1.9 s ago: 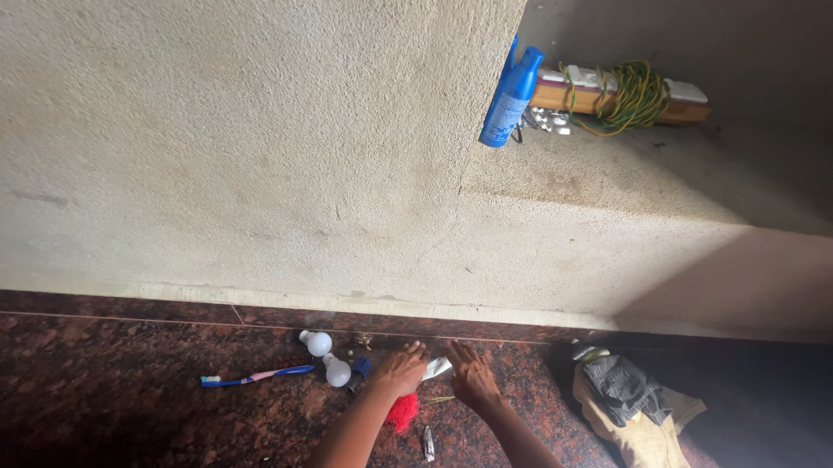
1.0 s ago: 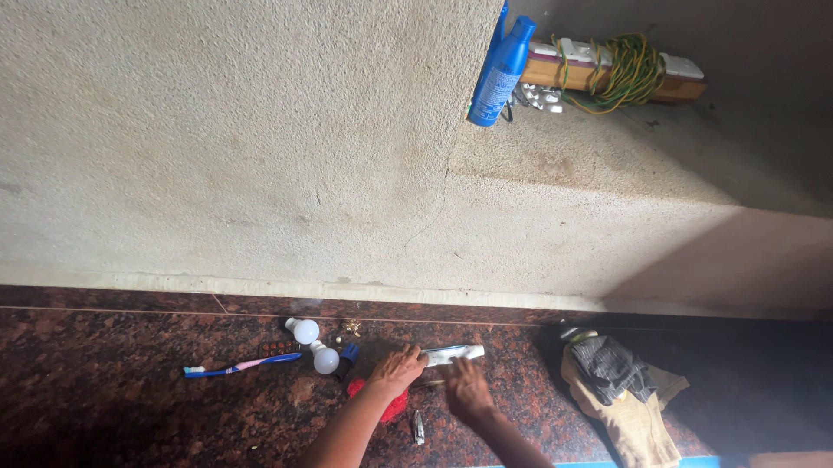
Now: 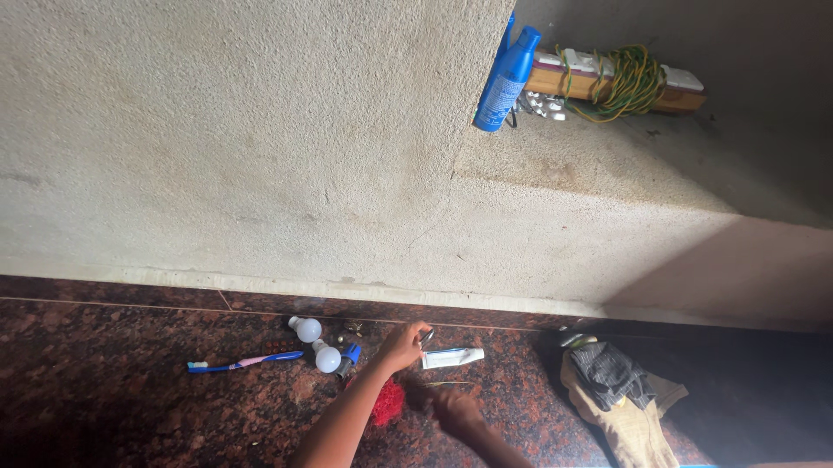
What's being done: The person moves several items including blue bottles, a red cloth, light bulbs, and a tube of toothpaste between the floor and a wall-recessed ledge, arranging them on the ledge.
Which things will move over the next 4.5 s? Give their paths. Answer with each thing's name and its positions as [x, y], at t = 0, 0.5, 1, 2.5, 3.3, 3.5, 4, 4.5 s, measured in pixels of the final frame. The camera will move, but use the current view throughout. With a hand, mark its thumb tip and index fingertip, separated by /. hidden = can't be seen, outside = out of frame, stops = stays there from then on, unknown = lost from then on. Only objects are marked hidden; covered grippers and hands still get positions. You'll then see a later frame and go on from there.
silver nail clipper: [445, 365] [487, 285] [500, 262] hidden hidden hidden [577, 142] [577, 142]
small dark metal clipper: [426, 337] [468, 271] [493, 251] [538, 141] [551, 143] [554, 143] [562, 144] hidden
left hand: [421, 353]/[429, 330] [464, 280]/[471, 262] [489, 260]/[491, 239] [533, 148]/[529, 132] [543, 156]/[546, 132] [543, 165]/[546, 136] [558, 154]/[566, 124] [555, 139]/[556, 135]
right hand: [435, 407]/[439, 391] [492, 291]/[481, 285] [505, 267]/[499, 253] [555, 155]/[550, 150] [568, 158]/[569, 153] [570, 156]/[571, 152] [581, 150]/[580, 142] [575, 159]/[572, 148]

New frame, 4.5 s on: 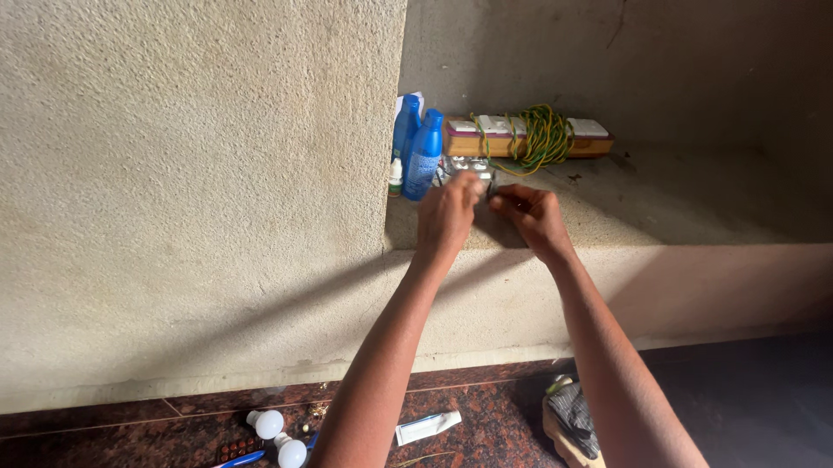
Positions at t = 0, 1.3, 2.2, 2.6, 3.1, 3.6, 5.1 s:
silver nail clipper: [492, 189] [455, 175] [453, 175] [453, 174] [444, 168] stops
left hand: [474, 187]/[475, 183] [467, 207]/[455, 186] [469, 212]/[456, 199] [475, 217]/[459, 206] [474, 228]/[456, 205] [468, 248]/[452, 214] [400, 390]/[430, 371]
right hand: [495, 203]/[492, 193] [463, 179]/[459, 164] [460, 190]/[458, 169] [466, 197]/[458, 175] [479, 218]/[474, 199] [477, 236]/[476, 210] [449, 377]/[445, 351]

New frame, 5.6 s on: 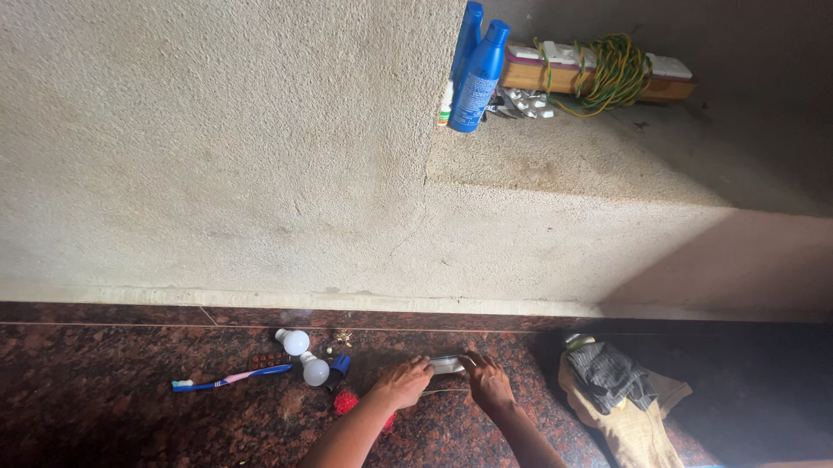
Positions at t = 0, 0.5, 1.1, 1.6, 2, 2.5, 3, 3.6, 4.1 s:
white toothpaste tube: [448, 364] [452, 373] [473, 311] [511, 269] [557, 232] [569, 182] [554, 147] [559, 134] [558, 134]
left hand: [410, 375]/[429, 363] [425, 380]/[433, 365] [449, 316]/[452, 317] [482, 262]/[484, 257] [513, 227]/[514, 212] [482, 198]/[498, 169] [497, 216]/[499, 173] [476, 199]/[496, 178] [478, 206]/[497, 178]
right hand: [475, 370]/[461, 356] [468, 379]/[465, 366] [501, 319]/[499, 304] [544, 275]/[547, 257] [579, 243]/[583, 225] [589, 195]/[606, 181] [588, 159]/[592, 139] stops

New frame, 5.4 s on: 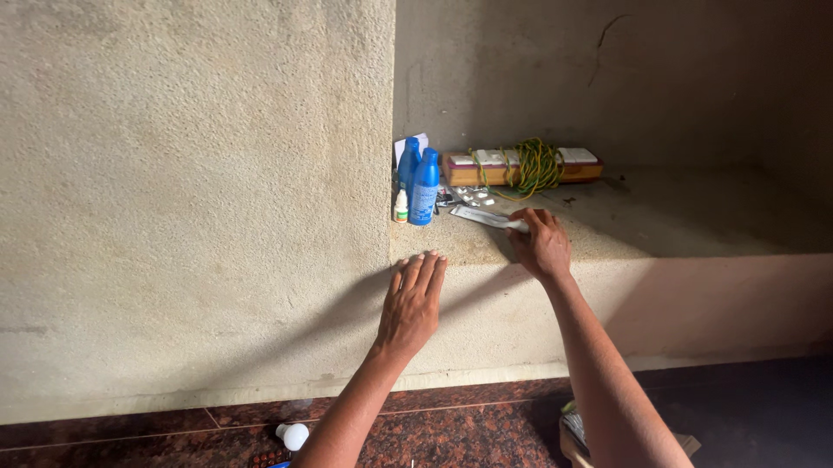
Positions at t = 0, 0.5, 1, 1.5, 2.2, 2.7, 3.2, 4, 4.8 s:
white toothpaste tube: [489, 217] [483, 217] [477, 207] [479, 210] [474, 199] [463, 205] [459, 205] [425, 205] [425, 205]
blue plastic bottle: [423, 187] [423, 187] [423, 187] [423, 187] [423, 187] [423, 187] [423, 187] [422, 184] [496, 189]
right hand: [506, 234]/[515, 220] [505, 236]/[517, 228] [498, 240]/[500, 220] [499, 240]/[494, 225] [475, 228]/[483, 209] [490, 222]/[489, 201] [489, 223]/[484, 211] [408, 215]/[440, 164] [481, 207]/[507, 180]

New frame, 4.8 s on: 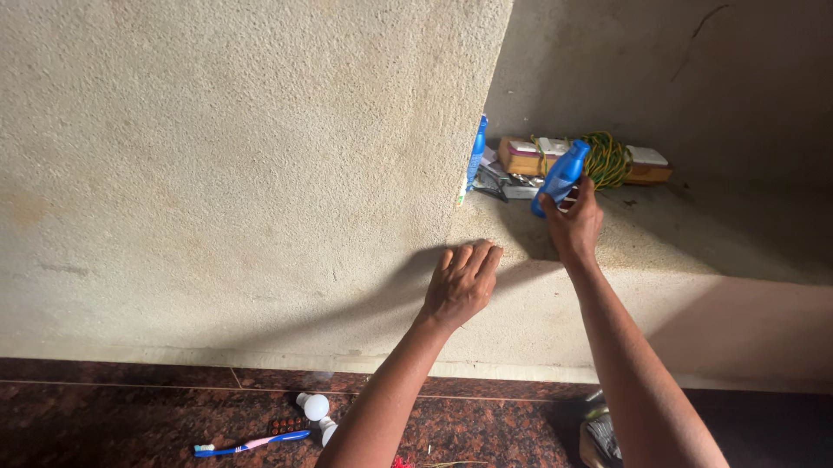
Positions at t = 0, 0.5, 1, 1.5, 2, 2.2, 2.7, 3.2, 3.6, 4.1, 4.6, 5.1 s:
blue plastic bottle: [560, 179] [555, 179] [558, 178] [558, 178] [558, 178] [558, 178] [558, 178] [560, 175] [541, 174] [506, 170] [506, 162] [500, 161]
blue plastic bottle: [476, 153] [476, 153] [476, 153] [478, 144] [500, 169] [494, 167] [475, 159] stops
left hand: [489, 266]/[494, 246] [485, 270]/[493, 245] [486, 269]/[494, 245] [487, 274]/[494, 245] [488, 279]/[494, 249] [489, 277]/[495, 248] [490, 278]/[495, 249] [483, 278]/[494, 247] [478, 277]/[492, 248] [480, 276]/[493, 247] [480, 276]/[493, 244] [445, 307]/[475, 271]
right hand: [543, 196]/[575, 172] [551, 195]/[589, 176] [471, 167]/[499, 137] [469, 164]/[484, 142] [499, 183]/[521, 157] [487, 191]/[512, 158] [492, 198]/[501, 157] [540, 195]/[596, 175] [521, 189]/[557, 173] [497, 194]/[518, 167] [484, 193]/[562, 165] [500, 255]/[518, 226]

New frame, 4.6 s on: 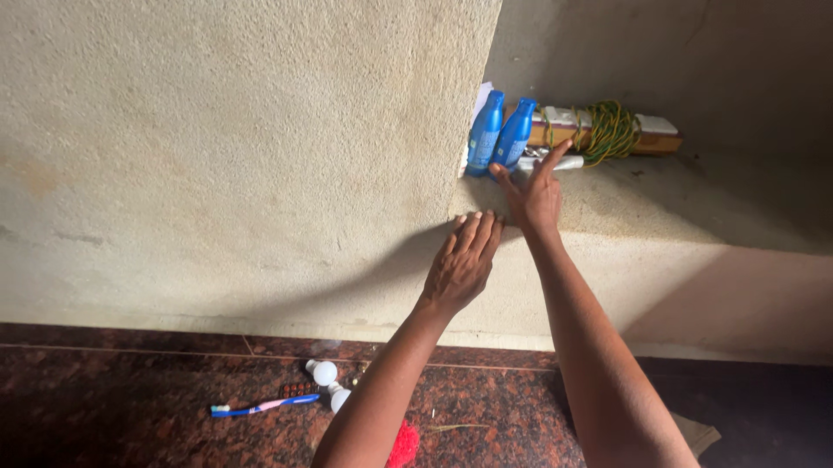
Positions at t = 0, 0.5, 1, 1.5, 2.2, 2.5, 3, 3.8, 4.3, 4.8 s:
fluffy red cloth: [404, 445] [404, 445] [404, 445] [385, 440] [431, 372] [497, 310] [554, 211] [523, 177] [516, 171] [523, 122]
left hand: [483, 252]/[496, 219] [448, 283]/[478, 248] [375, 395]/[381, 388] [381, 446]/[386, 423] [431, 345]/[425, 347] [452, 300]/[452, 288] [519, 239]/[514, 208] [515, 232]/[503, 204] [513, 233]/[504, 207] [509, 239]/[504, 213]
right hand: [489, 168]/[570, 139] [504, 232]/[523, 201] [407, 394]/[413, 351] [401, 463]/[402, 417] [476, 366]/[475, 360] [542, 324]/[541, 299] [589, 215]/[591, 207] [589, 185]/[573, 156] [538, 197]/[547, 182] [541, 146]/[553, 129]

